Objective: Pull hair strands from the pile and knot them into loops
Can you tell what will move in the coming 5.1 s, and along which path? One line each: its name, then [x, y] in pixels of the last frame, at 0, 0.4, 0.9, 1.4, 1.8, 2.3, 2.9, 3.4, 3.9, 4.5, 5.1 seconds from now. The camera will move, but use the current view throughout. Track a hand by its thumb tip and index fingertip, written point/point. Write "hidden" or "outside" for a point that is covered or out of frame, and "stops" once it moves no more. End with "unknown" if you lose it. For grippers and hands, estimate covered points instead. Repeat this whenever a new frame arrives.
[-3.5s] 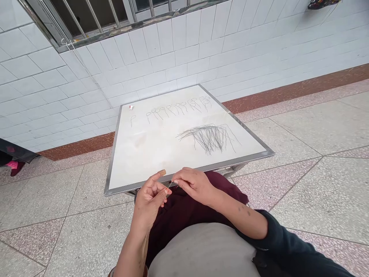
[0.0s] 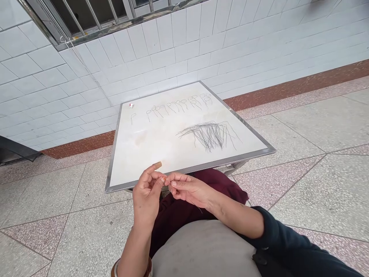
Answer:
thin wire-like strand: [178, 190] [175, 190] [175, 192] [170, 189] [163, 191] [162, 188] [169, 179] [167, 175] [170, 185] [171, 187] [185, 135]
left hand: [165, 176]/[160, 164] [163, 177]/[158, 165] [159, 176]/[153, 165] [154, 176]/[149, 165] [132, 178]/[126, 171] [152, 178]/[146, 167] [151, 181]/[147, 171] [160, 186]/[158, 175] [168, 190]/[169, 177] [167, 195]/[164, 177] [153, 178]/[151, 170]
right hand: [172, 183]/[169, 185] [170, 185]/[169, 188] [169, 188]/[169, 190] [168, 189]/[169, 192] [175, 195]/[179, 200] [166, 190]/[166, 193] [179, 175]/[179, 180] [173, 172]/[170, 173] [172, 181]/[169, 183] [175, 181]/[171, 185] [187, 137]/[184, 139]

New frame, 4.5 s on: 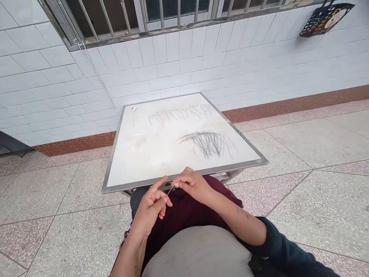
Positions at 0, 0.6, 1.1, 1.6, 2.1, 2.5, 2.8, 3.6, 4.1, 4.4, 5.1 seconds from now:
thin wire-like strand: [172, 189] [186, 141] hidden hidden hidden hidden hidden hidden hidden hidden hidden
thin bendable strand: [134, 121] [134, 121] [134, 121] [134, 121] [133, 123] [140, 141] [149, 150] [145, 178] [155, 180] [158, 183] [168, 186]
left hand: [169, 196]/[165, 178] [154, 180]/[151, 172] [142, 168]/[140, 164] [139, 170]/[136, 165] [142, 173]/[141, 168] [140, 171]/[137, 166] [139, 171]/[136, 165] [142, 172]/[142, 167] [149, 178]/[148, 170] [150, 180]/[148, 171] [155, 190]/[155, 174]
right hand: [176, 183]/[172, 187] [188, 143]/[185, 144] [192, 131]/[188, 131] [153, 141]/[149, 142] [132, 133]/[133, 129] [145, 155]/[143, 151] [154, 158]/[153, 157] [151, 177]/[156, 182] [155, 176]/[157, 179] [158, 175]/[159, 179] [163, 177]/[160, 178]

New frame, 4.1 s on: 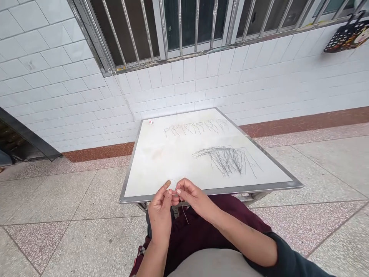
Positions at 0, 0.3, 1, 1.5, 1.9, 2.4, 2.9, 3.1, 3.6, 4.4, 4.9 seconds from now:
thin bendable strand: [178, 194] [183, 198] [194, 204] [199, 193] [189, 205] [192, 209] [191, 195] [197, 189] [199, 205] [200, 208] [203, 211]
left hand: [170, 191]/[168, 182] [171, 193]/[168, 183] [178, 205]/[177, 187] [166, 214]/[163, 193] [177, 201]/[178, 186] [179, 213]/[177, 192] [160, 218]/[159, 199] [149, 209]/[144, 193] [180, 204]/[180, 182] [171, 201]/[170, 177] [180, 197]/[180, 176]
right hand: [177, 189]/[178, 193] [180, 189]/[180, 193] [185, 191]/[182, 192] [194, 187]/[190, 190] [188, 199]/[181, 202] [189, 203]/[182, 208] [193, 191]/[185, 194] [198, 185]/[191, 188] [193, 196]/[185, 198] [192, 195]/[185, 197] [194, 197]/[189, 195]

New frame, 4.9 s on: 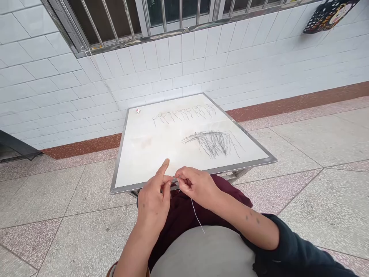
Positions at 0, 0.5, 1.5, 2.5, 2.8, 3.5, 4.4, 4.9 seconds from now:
thin bendable strand: [187, 191] [185, 192] [183, 192] [183, 196] [181, 198] [179, 199] [170, 202] [162, 199]
left hand: [167, 182]/[167, 161] [171, 181]/[167, 162] [173, 179]/[163, 164] [172, 180]/[162, 166] [170, 181]/[161, 166] [167, 181]/[159, 165] [151, 181]/[143, 168] [132, 180]/[120, 167]
right hand: [182, 180]/[177, 179] [179, 180]/[177, 181] [176, 184]/[177, 190] [175, 182]/[175, 190] [175, 183]/[173, 193] [173, 188]/[168, 194] [169, 200]/[165, 207] [180, 203]/[178, 210]

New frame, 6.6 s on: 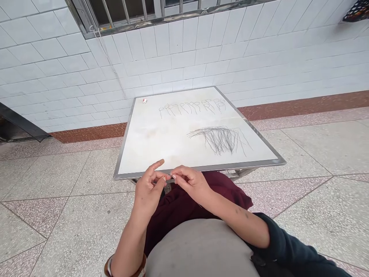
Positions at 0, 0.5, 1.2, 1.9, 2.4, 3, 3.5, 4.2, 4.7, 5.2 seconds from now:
thin bendable strand: [172, 178] [174, 179] [188, 163] [194, 156] [206, 132] hidden hidden hidden hidden hidden
thin looped strand: [160, 112] [160, 112] [160, 112] [160, 112] [160, 112] [160, 112] [160, 112] [154, 116] [148, 137] [146, 167]
left hand: [167, 176]/[164, 161] [167, 178]/[164, 159] [150, 172]/[145, 163] [202, 199]/[207, 200] [185, 191]/[186, 188] [170, 172]/[170, 170] [144, 161]/[142, 157] [147, 164]/[146, 158] [144, 159]/[141, 155] [145, 163]/[143, 158]
right hand: [174, 177]/[171, 179] [176, 178]/[172, 179] [188, 162]/[187, 163] [194, 155]/[193, 158] [204, 134]/[204, 136] [194, 144]/[190, 145] [166, 139]/[163, 138] [160, 120]/[161, 119] [157, 149]/[158, 154] [164, 177]/[166, 181]

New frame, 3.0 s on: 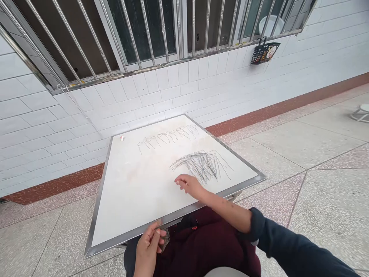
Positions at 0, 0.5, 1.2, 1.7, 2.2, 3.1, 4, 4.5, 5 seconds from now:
thin looped strand: [140, 148] [140, 148] [134, 154] [126, 187] [118, 249] [151, 261] [158, 253] [166, 256] [171, 254]
left hand: [159, 227]/[159, 222] [127, 216]/[124, 210] [131, 219]/[129, 211] [126, 216]/[122, 209] [121, 235]/[120, 225] [153, 252]/[145, 227] [151, 256]/[147, 225] [156, 269]/[152, 233] outside/[144, 250]
right hand: [179, 181]/[176, 182] [150, 178]/[146, 179] [141, 157]/[143, 155] [139, 199]/[141, 204] [147, 252]/[152, 253] [156, 239]/[159, 241] [159, 233]/[156, 234] [171, 240]/[166, 245] [178, 234]/[172, 242]

